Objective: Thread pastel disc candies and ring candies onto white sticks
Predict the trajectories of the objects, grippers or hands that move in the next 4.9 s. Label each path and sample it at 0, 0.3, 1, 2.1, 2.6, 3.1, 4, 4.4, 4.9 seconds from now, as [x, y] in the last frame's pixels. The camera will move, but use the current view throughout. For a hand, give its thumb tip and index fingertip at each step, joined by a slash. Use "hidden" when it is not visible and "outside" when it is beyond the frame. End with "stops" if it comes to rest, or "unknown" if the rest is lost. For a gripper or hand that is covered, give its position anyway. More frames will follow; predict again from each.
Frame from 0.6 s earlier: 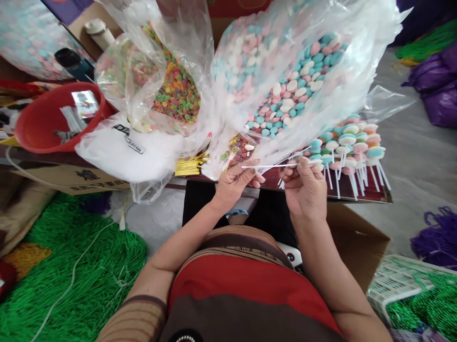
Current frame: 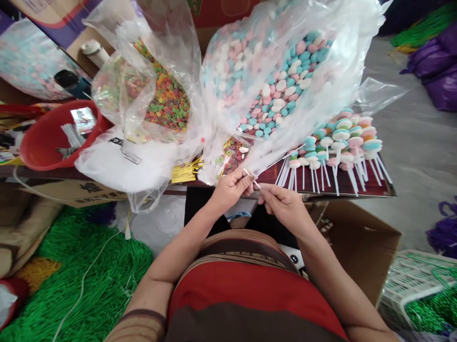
white stick: [254, 181] [278, 172] [289, 174] [275, 141] [275, 151] [270, 163] [260, 185] [264, 205] [269, 168]
small pale disc candy: [247, 173] [277, 179] [287, 181] hidden hidden hidden [261, 188] [264, 187] [269, 184]
blue and white disc candy: hidden hidden hidden [256, 152] [256, 157] [243, 160] [252, 169] [259, 180] [270, 173]
left hand: [255, 173]/[253, 182] [242, 151]/[246, 149] [240, 123]/[244, 125] [259, 148]/[251, 148] [257, 155]/[255, 153] [249, 154]/[243, 155] [254, 171]/[254, 167] [257, 179]/[262, 177] [240, 155]/[245, 152]
right hand: [259, 189]/[255, 194] [280, 181]/[272, 182] [289, 181]/[279, 182] [258, 148]/[259, 159] [254, 156]/[256, 166] unknown

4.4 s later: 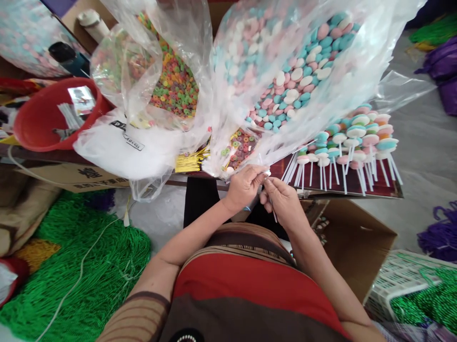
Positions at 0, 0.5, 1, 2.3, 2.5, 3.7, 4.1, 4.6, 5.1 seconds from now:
white stick: [271, 199] [278, 162] [282, 164] [263, 165] [264, 165] [263, 166] stops
blue and white disc candy: [266, 174] [279, 167] [283, 171] [267, 172] [269, 174] stops
orange ring candy: hidden hidden hidden [256, 146] [255, 147] [255, 153] [256, 154] [255, 155] [254, 158]
left hand: [265, 172]/[270, 171] [247, 147]/[253, 144] [238, 143]/[239, 144] [257, 143]/[251, 142] [254, 145]/[249, 144] [254, 143]/[252, 144] [255, 142]/[252, 148] [253, 148]/[253, 149] [255, 149]/[252, 152]
right hand: [263, 178]/[259, 189] [276, 176]/[270, 183] [281, 179]/[273, 185] [269, 182]/[261, 188] [271, 184]/[262, 188] stops

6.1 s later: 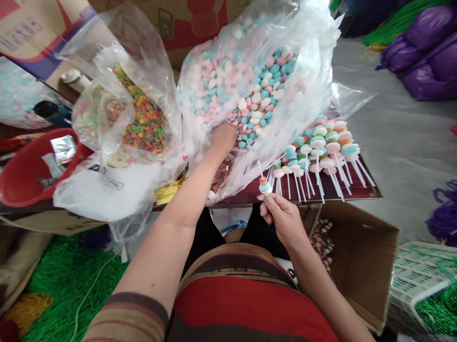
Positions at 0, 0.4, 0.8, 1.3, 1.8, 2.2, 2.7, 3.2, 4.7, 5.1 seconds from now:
white stick: [261, 177] [261, 176] [261, 175] [261, 155] [250, 159] [246, 165] [241, 188] [239, 196] [266, 191] [263, 191]
small pale disc candy: [263, 197] [262, 196] [262, 196] hidden hidden hidden [246, 208] [246, 214] [263, 206] [260, 207]
blue and white disc candy: [265, 188] [264, 188] [265, 187] [262, 159] [253, 165] [248, 174] [246, 197] [245, 204] [268, 198] [264, 198]
orange ring candy: [264, 182] [262, 182] [263, 181] [260, 152] [250, 159] [246, 167] [242, 191] [241, 199] [266, 192] [263, 192]
light blue disc candy: hidden hidden hidden [245, 169] [241, 182] [240, 183] [223, 179] [226, 180] [264, 184] [261, 184]
left hand: [234, 133]/[235, 134] [239, 142]/[241, 138] [237, 140]/[242, 138] [249, 168]/[243, 167] [243, 182]/[240, 179] [239, 188]/[241, 181] [225, 176]/[224, 178] [227, 183]/[225, 178] [217, 176]/[219, 177] [220, 178]/[221, 182]
right hand: [264, 195]/[258, 201] [264, 195]/[257, 200] [264, 194]/[259, 199] [251, 166]/[251, 172] [245, 176]/[246, 178] [237, 186]/[240, 187] [248, 208]/[240, 210] [249, 217]/[241, 219] [264, 205]/[261, 209] [261, 205]/[259, 210]

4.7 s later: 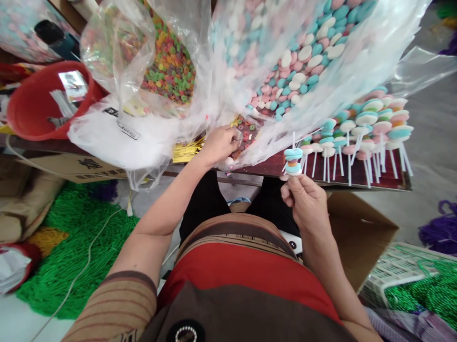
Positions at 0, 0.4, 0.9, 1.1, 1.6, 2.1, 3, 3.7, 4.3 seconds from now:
white stick: [293, 161] [290, 161] [261, 167] [258, 163] [260, 162] [263, 162] [293, 159] [294, 161] [299, 124]
small pale disc candy: [286, 177] [283, 177] [263, 183] [259, 178] [263, 177] hidden hidden hidden hidden
blue and white disc candy: [293, 169] [290, 168] [265, 174] [262, 170] [265, 169] [267, 168] [293, 166] [295, 168] [298, 132]
orange ring candy: [293, 162] [290, 162] [261, 168] [258, 164] [261, 163] [263, 164] [294, 161] [294, 163] [299, 125]
light blue disc candy: [293, 154] [290, 153] [259, 162] [256, 157] [258, 155] [261, 156] [294, 155] [295, 156] [302, 114]
purplish red ring candy: hidden hidden [248, 139] [247, 138] [252, 140] [256, 146] [294, 148] [295, 148] [304, 105]
left hand: [236, 143]/[237, 145] [239, 147]/[238, 151] [245, 140]/[243, 138] [251, 135]/[242, 135] [254, 146]/[253, 143] [266, 142]/[257, 142] [251, 103]/[257, 106] [258, 106]/[258, 107] [258, 104]/[246, 109]
right hand: [289, 174]/[281, 180] [287, 174]/[279, 181] [264, 179]/[259, 187] [260, 176]/[254, 184] [263, 176]/[256, 183] [265, 173]/[265, 178] [293, 167]/[284, 180] [297, 169]/[286, 178] [279, 134]/[278, 145]

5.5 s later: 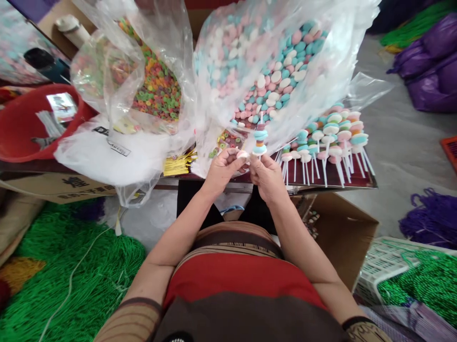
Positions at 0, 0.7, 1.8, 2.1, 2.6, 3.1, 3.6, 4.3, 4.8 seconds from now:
white stick: [261, 142] [246, 172] [248, 170] [287, 157] hidden hidden hidden hidden hidden
blue and white disc candy: [260, 150] [250, 178] [251, 176] [288, 164] hidden hidden hidden hidden hidden
orange ring candy: [260, 143] [247, 173] [248, 172] [288, 157] hidden hidden hidden hidden hidden
light blue disc candy: [261, 135] [244, 166] [246, 166] [287, 150] hidden hidden hidden hidden hidden
purplish red ring candy: [261, 127] [241, 159] [242, 161] [287, 144] hidden hidden hidden hidden hidden
pink and white disc candy: [243, 155] [237, 149] [240, 154] [287, 139] hidden hidden hidden hidden hidden
clear bag of pastel disc candies: [270, 72] [270, 72] [270, 72] [270, 72] [270, 72] [270, 72] [266, 76] [264, 78] [276, 60]
left hand: [249, 157]/[241, 154] [238, 145]/[238, 147] [241, 150]/[237, 147] [247, 153]/[242, 142] [233, 150]/[231, 145] [220, 153]/[228, 149] [212, 164]/[219, 158] [214, 178]/[215, 169] [220, 99]/[233, 95]
right hand: [248, 152]/[248, 158] [246, 183]/[244, 193] [252, 179]/[248, 183] [288, 171]/[279, 174] [307, 121]/[315, 124] [247, 155]/[244, 155] [228, 167]/[221, 164] [231, 168]/[230, 170] [251, 110]/[254, 114]

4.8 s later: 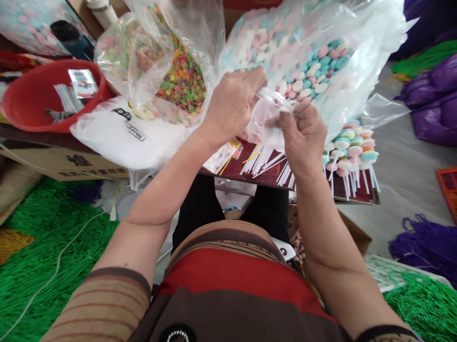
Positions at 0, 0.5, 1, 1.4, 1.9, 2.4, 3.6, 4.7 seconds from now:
clear bag of pastel disc candies: [303, 68] [297, 80] [295, 76] [292, 79] [291, 82] [296, 83] stops
white stick: hidden hidden hidden hidden hidden [279, 158] [271, 170] [290, 176]
left hand: [248, 97]/[260, 96] [220, 162]/[222, 164] [235, 133]/[241, 130] [221, 132]/[222, 125] [231, 145]/[239, 140] [261, 170]/[259, 172] [241, 174]/[241, 174] [265, 180]/[261, 178]
right hand: [277, 113]/[276, 117] [241, 172]/[238, 177] [233, 173]/[226, 167] [230, 169]/[224, 161] [277, 143]/[269, 137] [296, 168]/[291, 167] [277, 171]/[270, 166] [320, 164]/[307, 168]

